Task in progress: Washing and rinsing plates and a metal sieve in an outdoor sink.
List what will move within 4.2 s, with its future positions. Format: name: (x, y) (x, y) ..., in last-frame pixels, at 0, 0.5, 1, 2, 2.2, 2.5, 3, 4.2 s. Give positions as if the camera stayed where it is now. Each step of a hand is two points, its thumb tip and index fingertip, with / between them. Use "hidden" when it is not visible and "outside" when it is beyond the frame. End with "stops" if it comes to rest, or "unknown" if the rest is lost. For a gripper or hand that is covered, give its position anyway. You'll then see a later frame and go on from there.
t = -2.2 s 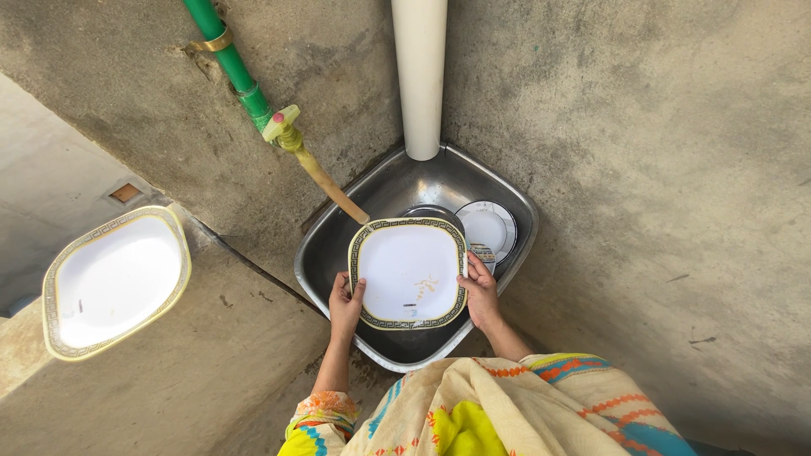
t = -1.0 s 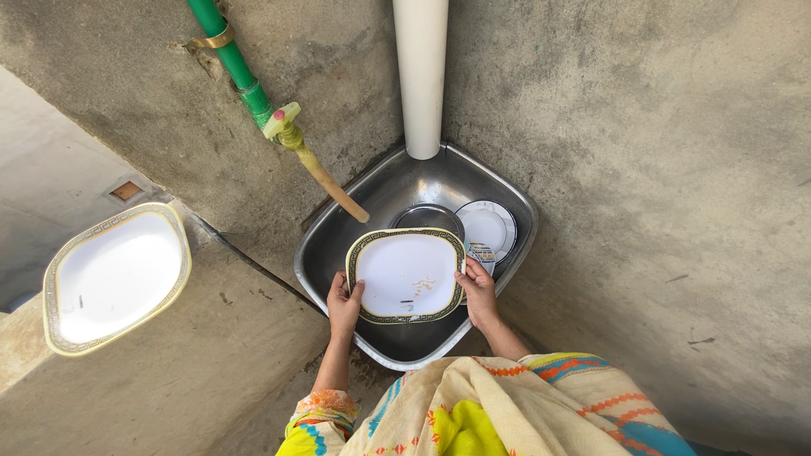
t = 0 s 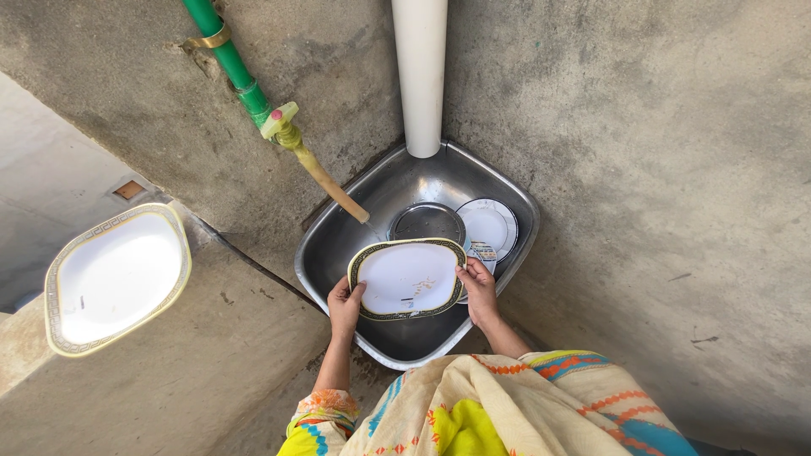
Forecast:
white square plate with black-and-gold rim: (407, 279) (408, 279) (413, 276) (116, 361) (100, 348) (109, 328) (112, 308) (103, 278)
left hand: (363, 282)/(364, 275) (364, 284)/(365, 278) (369, 270)/(371, 270) (102, 433)/(74, 429) (99, 407)/(61, 415) (106, 375)/(53, 399) (103, 356)/(62, 377) (332, 270)/(315, 262)
right hand: (458, 266)/(456, 259) (458, 266)/(456, 260) (463, 265)/(463, 256) (443, 307)/(441, 292) (443, 306)/(441, 294) (444, 307)/(441, 297) stops

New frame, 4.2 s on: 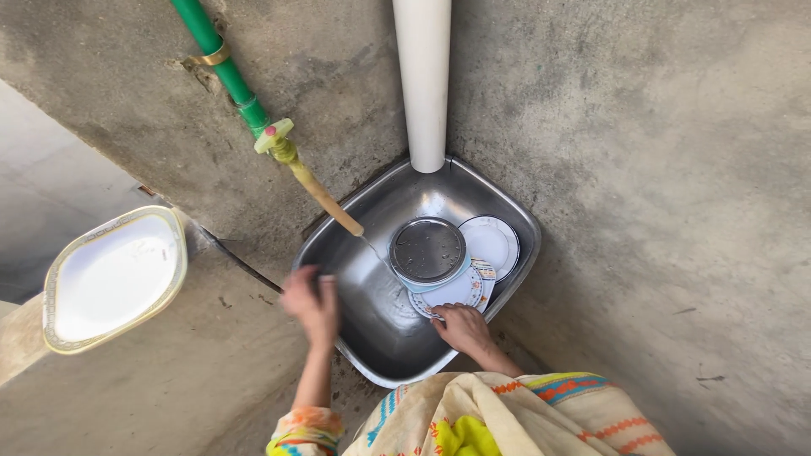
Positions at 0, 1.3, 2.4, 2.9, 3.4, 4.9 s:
round steel plate-like sieve: (427, 250) (427, 250) (427, 250) (415, 252) (416, 243) (409, 261)
left hand: (329, 277)/(313, 268) (420, 331)/(430, 305) (416, 333)/(420, 303) (407, 294)/(403, 282) (404, 268)/(389, 258) (383, 254)/(374, 253)
right hand: (433, 320)/(434, 312) (432, 321)/(434, 318) (425, 319)/(427, 312) (450, 257)/(458, 251) (443, 249)/(458, 239) (444, 240)/(441, 236)

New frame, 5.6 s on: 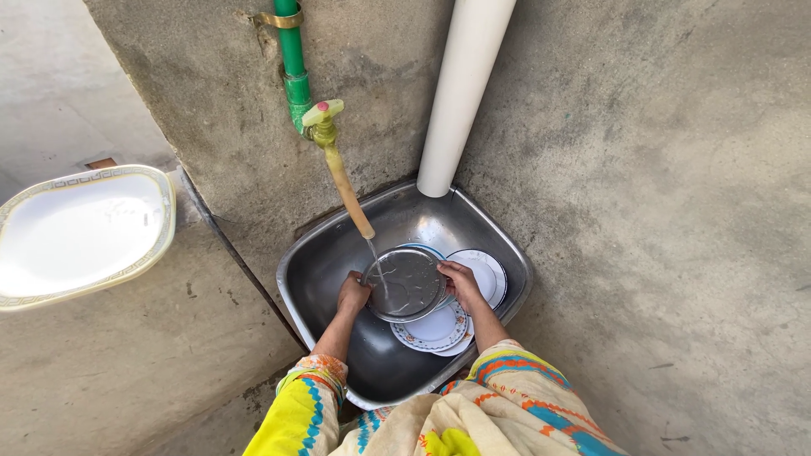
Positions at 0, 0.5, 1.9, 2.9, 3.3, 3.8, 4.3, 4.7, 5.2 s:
round steel plate-like sieve: (404, 284) (403, 287) (411, 262) (411, 270) stops
left hand: (370, 283)/(359, 275) (369, 273)/(360, 272) (367, 265)/(363, 253) (368, 259)/(377, 266) (369, 260)/(378, 266) (371, 262)/(380, 274) (370, 264)/(378, 276) (371, 265)/(377, 277) (377, 271)/(381, 278)
right hand: (438, 267)/(436, 263) (436, 274)/(433, 273) (451, 263)/(449, 262) (452, 275)/(446, 264) (454, 274)/(447, 264) stops

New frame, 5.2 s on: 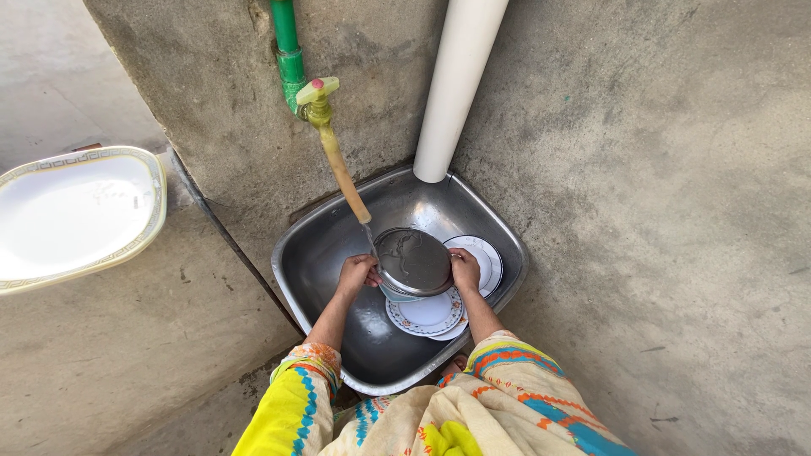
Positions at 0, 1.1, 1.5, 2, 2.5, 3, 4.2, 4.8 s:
round steel plate-like sieve: (413, 262) (409, 259) (410, 263) (403, 275) (398, 290) (396, 292) (383, 300) (384, 298)
left hand: (375, 258)/(379, 265) (387, 269)/(378, 251) (386, 269)/(382, 256) (381, 289)/(372, 273) (372, 301)/(361, 278) (370, 306)/(352, 283) (353, 316)/(335, 292) (353, 311)/(334, 288)
right hand: (455, 258)/(449, 251) (446, 261)/(445, 252) (448, 257)/(448, 255) (441, 259)/(438, 266) (434, 280)/(438, 278) (431, 283)/(436, 281) (422, 297)/(419, 299) (422, 297)/(417, 298)

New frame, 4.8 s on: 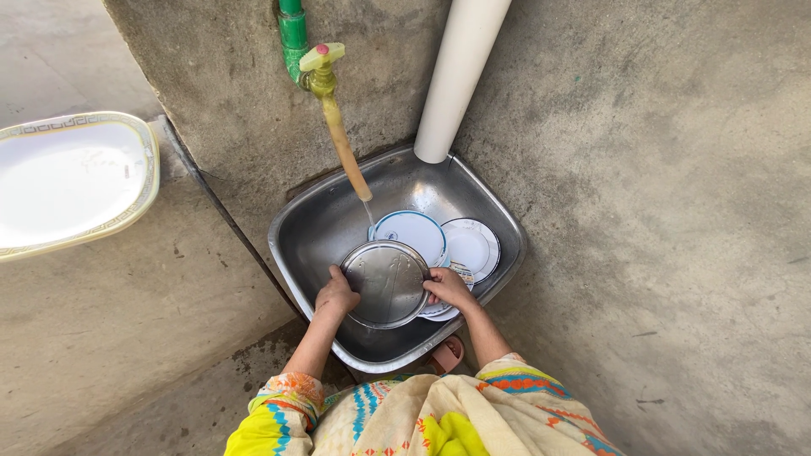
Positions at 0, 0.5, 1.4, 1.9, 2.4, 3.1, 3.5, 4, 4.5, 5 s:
round steel plate-like sieve: (385, 284) (383, 281) (381, 281) (381, 281) (381, 281) (381, 281) (382, 280) (380, 281) (382, 280) (381, 266)
left hand: (353, 296)/(335, 273) (341, 256)/(339, 263) (338, 256)/(335, 257) (338, 256)/(341, 264) (338, 256)/(338, 260) (339, 256)/(338, 259) (338, 255)/(339, 260) (339, 255)/(340, 261) (340, 255)/(340, 259) (338, 251)/(345, 254)

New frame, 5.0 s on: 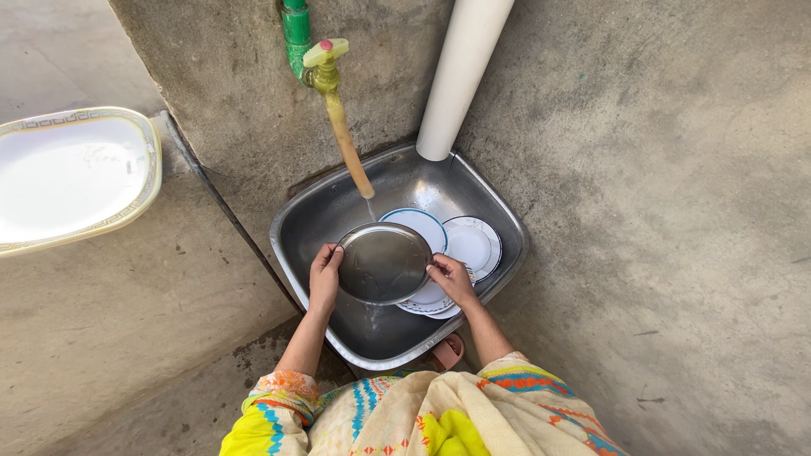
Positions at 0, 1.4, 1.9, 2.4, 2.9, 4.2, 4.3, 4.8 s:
round steel plate-like sieve: (383, 263) (404, 247) (410, 247) (402, 249) (398, 256) (394, 260) (395, 260) (394, 254)
left hand: (339, 248)/(346, 251) (373, 271)/(349, 240) (374, 277)/(361, 246) (370, 271)/(357, 240) (365, 275)/(353, 250) stops
right hand: (427, 268)/(425, 268) (446, 260)/(453, 235) (452, 263)/(456, 236) (443, 267)/(447, 243) (441, 267)/(444, 244) (437, 270)/(439, 247) stops

